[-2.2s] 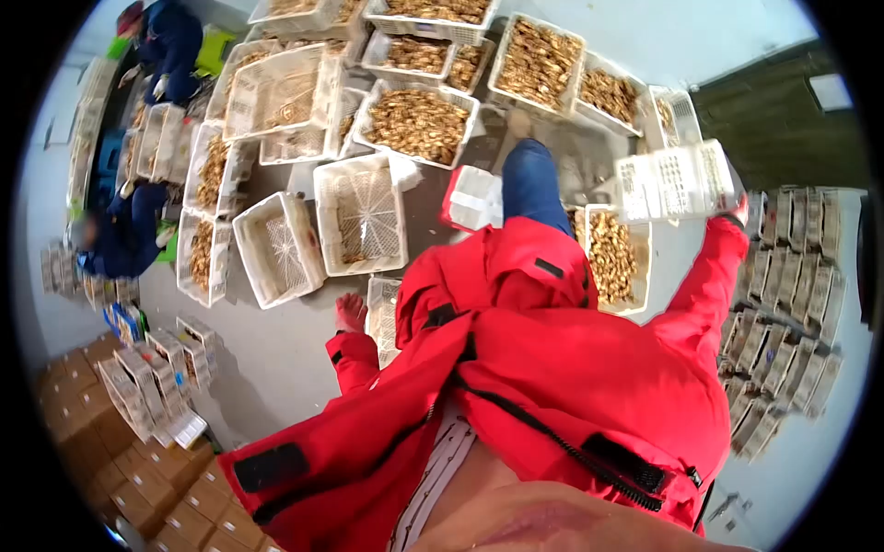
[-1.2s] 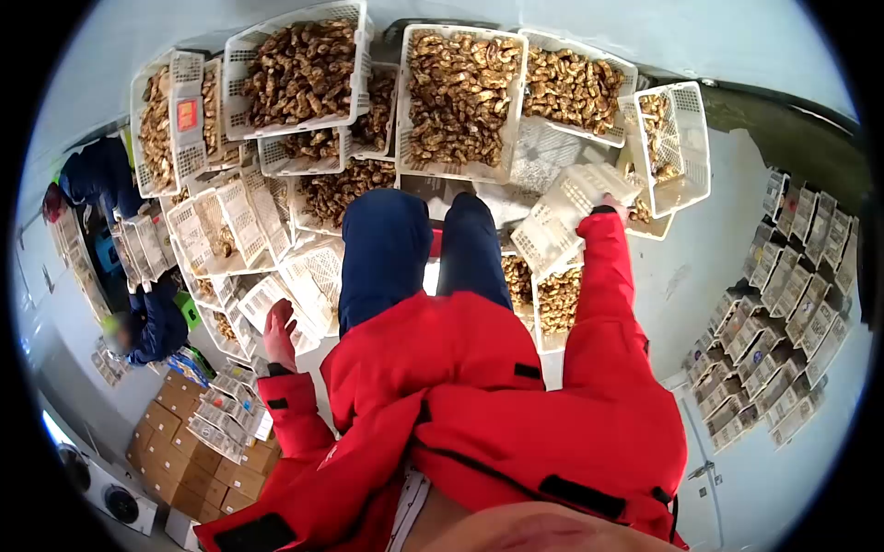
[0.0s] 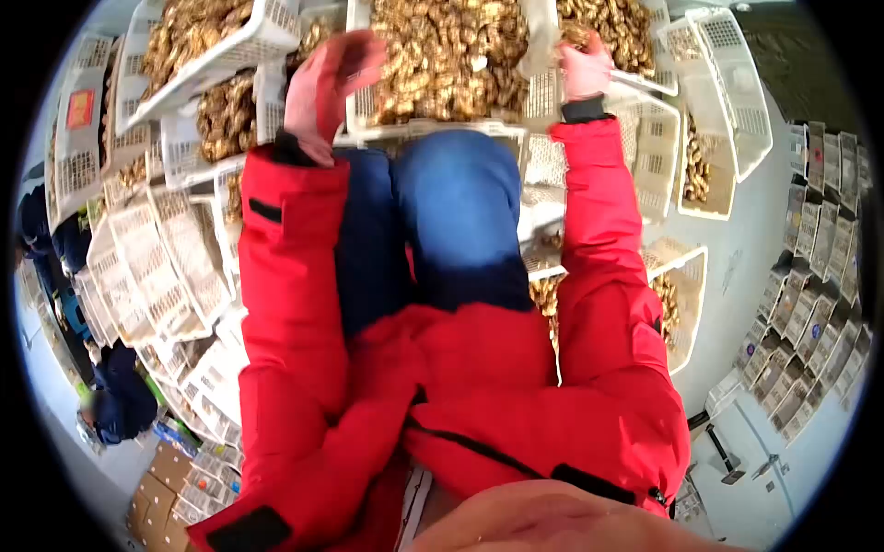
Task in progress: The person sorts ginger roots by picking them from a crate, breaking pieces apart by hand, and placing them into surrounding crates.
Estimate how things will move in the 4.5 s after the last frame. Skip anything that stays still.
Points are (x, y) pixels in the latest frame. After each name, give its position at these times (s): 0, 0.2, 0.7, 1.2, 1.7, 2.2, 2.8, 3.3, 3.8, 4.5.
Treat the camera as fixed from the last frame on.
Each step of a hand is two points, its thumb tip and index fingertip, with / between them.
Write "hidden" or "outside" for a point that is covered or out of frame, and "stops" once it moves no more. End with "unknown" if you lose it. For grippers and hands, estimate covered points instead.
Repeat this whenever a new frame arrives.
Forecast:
white perforated plastic crate: (608, 149) (607, 143) (612, 132) stops
brown ginger piece: hidden hidden (502, 16) (415, 10) (232, 109) hidden hidden hidden hidden hidden
brown ginger piece: hidden hidden hidden hidden outside outside (399, 10) (414, 11) (461, 12) hidden
left hand: (339, 40)/(367, 34) (330, 35)/(368, 28) (322, 37)/(357, 34) (382, 51)/(399, 33) (217, 96)/(243, 92) (358, 27)/(378, 22) (363, 19)/(391, 22) (359, 22)/(370, 7) (359, 27)/(374, 16) (359, 24)/(380, 21)
right hand: (565, 41)/(576, 24) (607, 94)/(630, 82) (500, 15)/outside (430, 24)/outside (391, 1)/outside outside (400, 19)/outside (429, 18)/(413, 1) (472, 29)/(458, 4) (522, 7)/outside

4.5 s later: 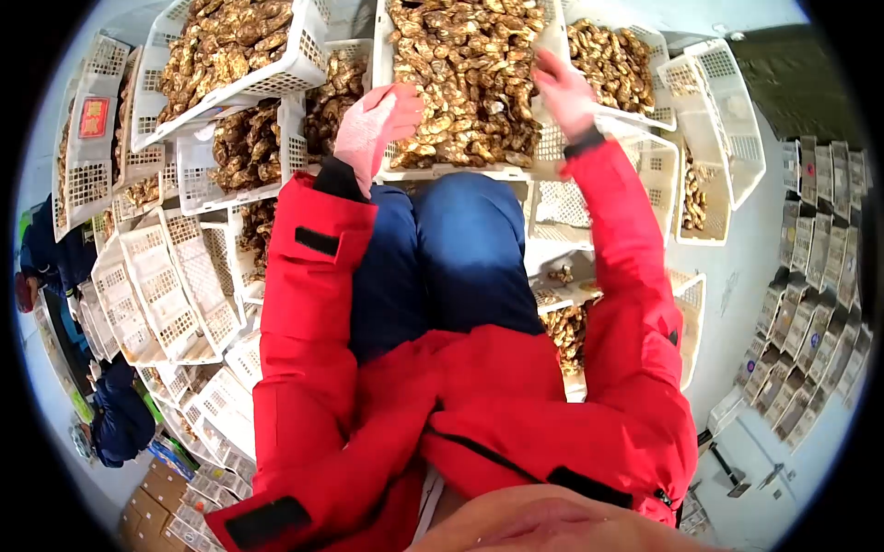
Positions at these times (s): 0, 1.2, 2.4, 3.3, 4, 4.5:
brown ginger piece: hidden (475, 29) (340, 14) hidden hidden hidden
small ginger piece: hidden hidden (448, 40) (428, 54) (678, 240) hidden
left hand: (395, 93)/(411, 89) (235, 53)/(245, 18) (333, 40)/(344, 38) (412, 53)/(416, 53) (407, 71)/(414, 64) (397, 72)/(408, 65)
right hand: (536, 77)/(540, 51) (479, 30)/(478, 17) (445, 42)/(443, 30) (458, 60)/(452, 30) (674, 243)/(682, 228) (519, 78)/(517, 58)

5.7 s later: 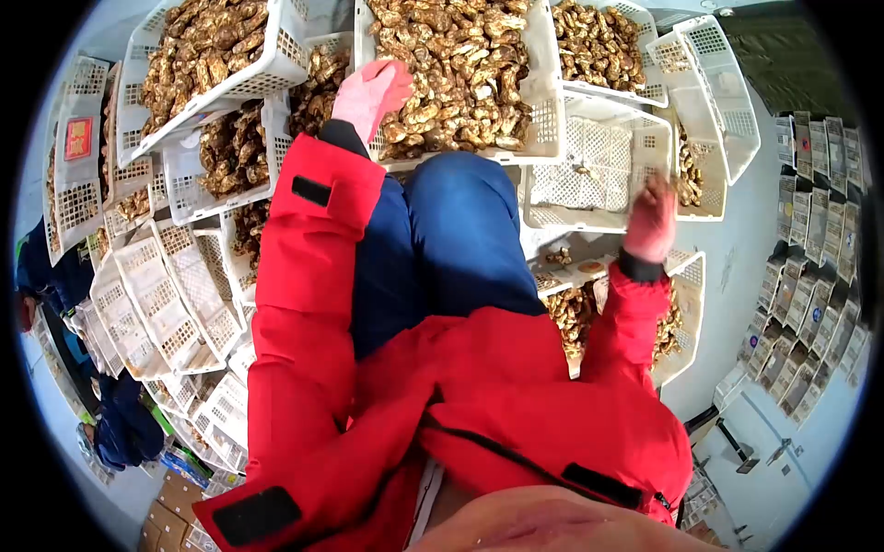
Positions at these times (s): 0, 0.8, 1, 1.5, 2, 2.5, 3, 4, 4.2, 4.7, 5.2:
ginger piece with white end: hidden (464, 39) (427, 81) (390, 59) (383, 70) (376, 59) (409, 46) (378, 50) (380, 50) (372, 44) (392, 50)
left hand: (391, 68)/(402, 65) (398, 65)/(404, 63) (408, 63)/(415, 64) (378, 53)/(402, 43) (383, 75)/(400, 41) (369, 54)/(392, 35) (405, 69)/(410, 45) (377, 61)/(396, 56) (385, 65)/(402, 59) (367, 61)/(383, 54) (382, 75)/(416, 75)
right hand: (670, 206)/(661, 189) (466, 42)/(464, 27) (438, 71)/(437, 51) (453, 37)/(451, 26) (468, 42)/(472, 29) (440, 39)/(443, 25) (414, 69)/(407, 48) (472, 58)/(456, 48) (478, 63)/(462, 54) (474, 67)/(458, 61) (410, 72)/(399, 78)

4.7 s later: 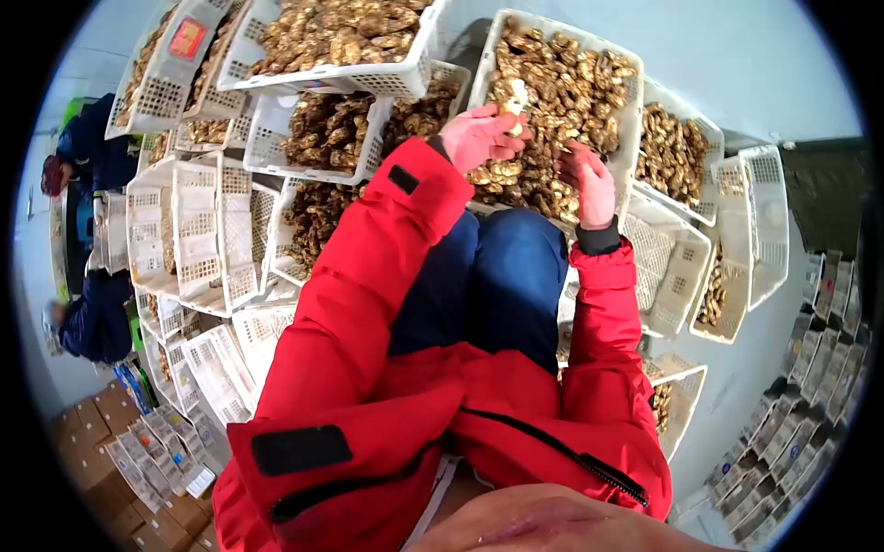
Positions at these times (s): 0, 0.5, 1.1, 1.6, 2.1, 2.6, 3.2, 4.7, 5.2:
ginger piece with white end: (512, 105) (534, 120) (607, 226) (619, 243) (591, 261) (595, 254) (598, 248) (602, 256) (644, 236)
thick ginger piece with pale tip: hidden hidden hidden hidden hidden (568, 210) (474, 149) (578, 234) (609, 247)
left hand: (505, 117)/(517, 116) (519, 137)/(540, 146) (478, 130)/(479, 144) (468, 131)/(471, 144) (470, 135)/(469, 145) (583, 184)/(585, 187) (466, 120)/(493, 125) (590, 201)/(598, 213) (618, 257)/(619, 232)
right hand: (582, 156)/(570, 145) (541, 144)/(530, 144) (607, 235)/(604, 220) (621, 249)/(616, 244) (592, 259)/(589, 262) (631, 230)/(629, 217) (604, 245)/(602, 243) (619, 261)/(624, 252) (647, 253)/(663, 233)

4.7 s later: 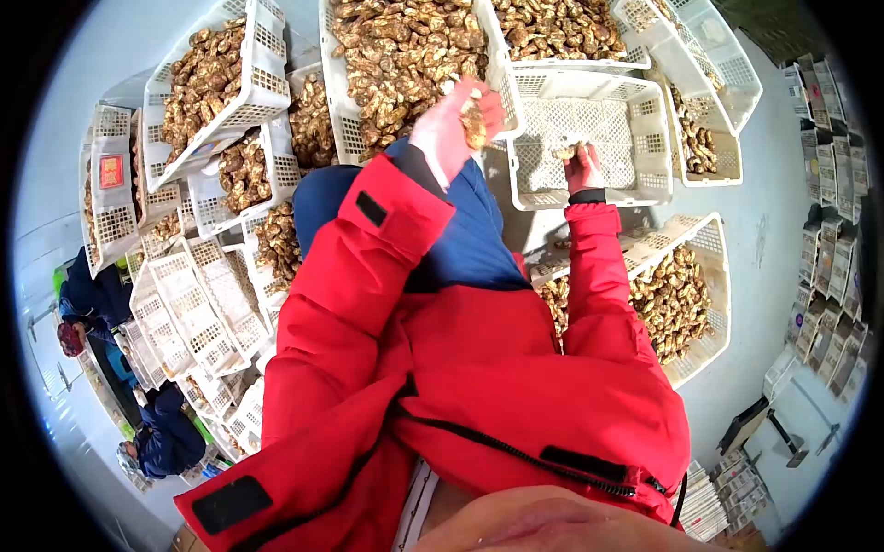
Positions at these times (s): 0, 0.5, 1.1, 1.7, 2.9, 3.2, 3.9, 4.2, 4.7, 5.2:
ginger piece with white end: (566, 152) (558, 96) (539, 126) (540, 150) (578, 146) hidden hidden hidden hidden hidden
thick ginger piece with pale tip: (474, 124) (514, 122) (485, 150) (491, 176) (479, 106) (503, 100) hidden hidden hidden hidden
slender pale ginger piece: hidden hidden hidden hidden hidden hidden hidden (450, 68) (451, 75) (394, 72)
left hand: (465, 86)/(486, 94) (527, 126)/(523, 103) (510, 144)/(518, 137) (510, 155)/(520, 169) (460, 94)/(483, 85) (453, 95)/(473, 88) (319, 95)/(337, 86) (325, 90)/(351, 83) (331, 84)/(360, 81) (356, 81)/(374, 79)
right hand: (582, 148)/(586, 138) (559, 108)/(576, 82) (573, 118)/(563, 88) (579, 130)/(557, 95) (516, 123)/(528, 94) (503, 120)/(503, 91) (468, 70)/(466, 49) (434, 64)/(432, 49) (426, 66)/(413, 45) (389, 54)/(375, 42)

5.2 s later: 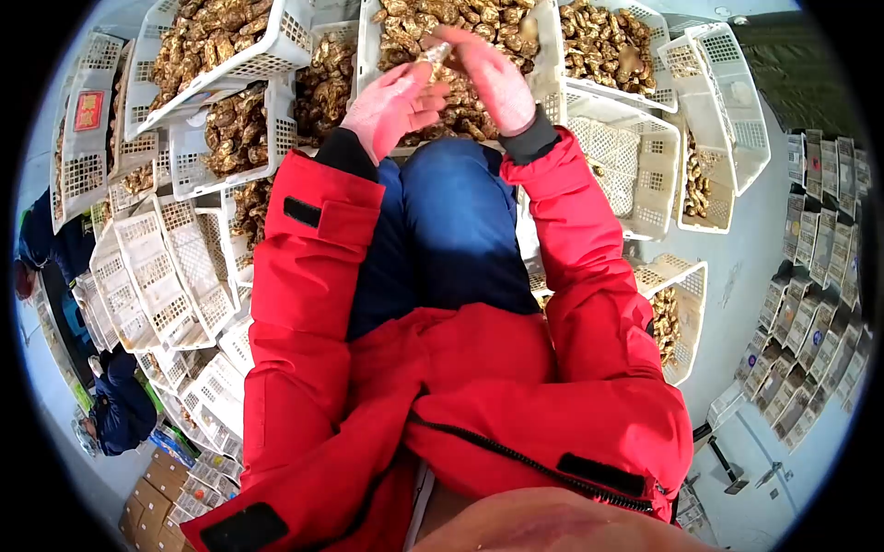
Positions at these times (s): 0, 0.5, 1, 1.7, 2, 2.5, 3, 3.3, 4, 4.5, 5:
slender pale ginger piece: (434, 59) (431, 80) (557, 190) (557, 190) (557, 190) (557, 190) (557, 190) (557, 190) (557, 190) (557, 190) hidden
small ginger piece: hidden hidden hidden (485, 84) (611, 122) hidden hidden hidden hidden hidden hidden
curved knobby ginger piece: hidden hidden hidden hidden hidden (505, 71) (563, 89) (445, 74) (408, 47) (436, 71) (479, 67)
small ginger piece: hidden hidden hidden hidden hidden hidden hidden (491, 53) (541, 62) hidden hidden
left hand: (418, 68)/(431, 69) (402, 55)/(430, 107) (384, 62)/(419, 66) (505, 429)/(496, 402) (483, 436)/(498, 430) (422, 125)/(450, 115) (412, 80)/(426, 72) (441, 75)/(446, 53) (396, 47)/(411, 33) (405, 38)/(431, 64) (437, 57)/(452, 64)
right hand: (475, 52)/(453, 30) (452, 88)/(436, 51) (685, 275)/(677, 255) (486, 82)/(488, 74) (609, 134)/(611, 127) (509, 72)/(518, 62) (570, 84)/(560, 60) (487, 41)/(489, 29) (537, 67)/(539, 67) (519, 95)/(517, 60) (491, 65)/(484, 55)

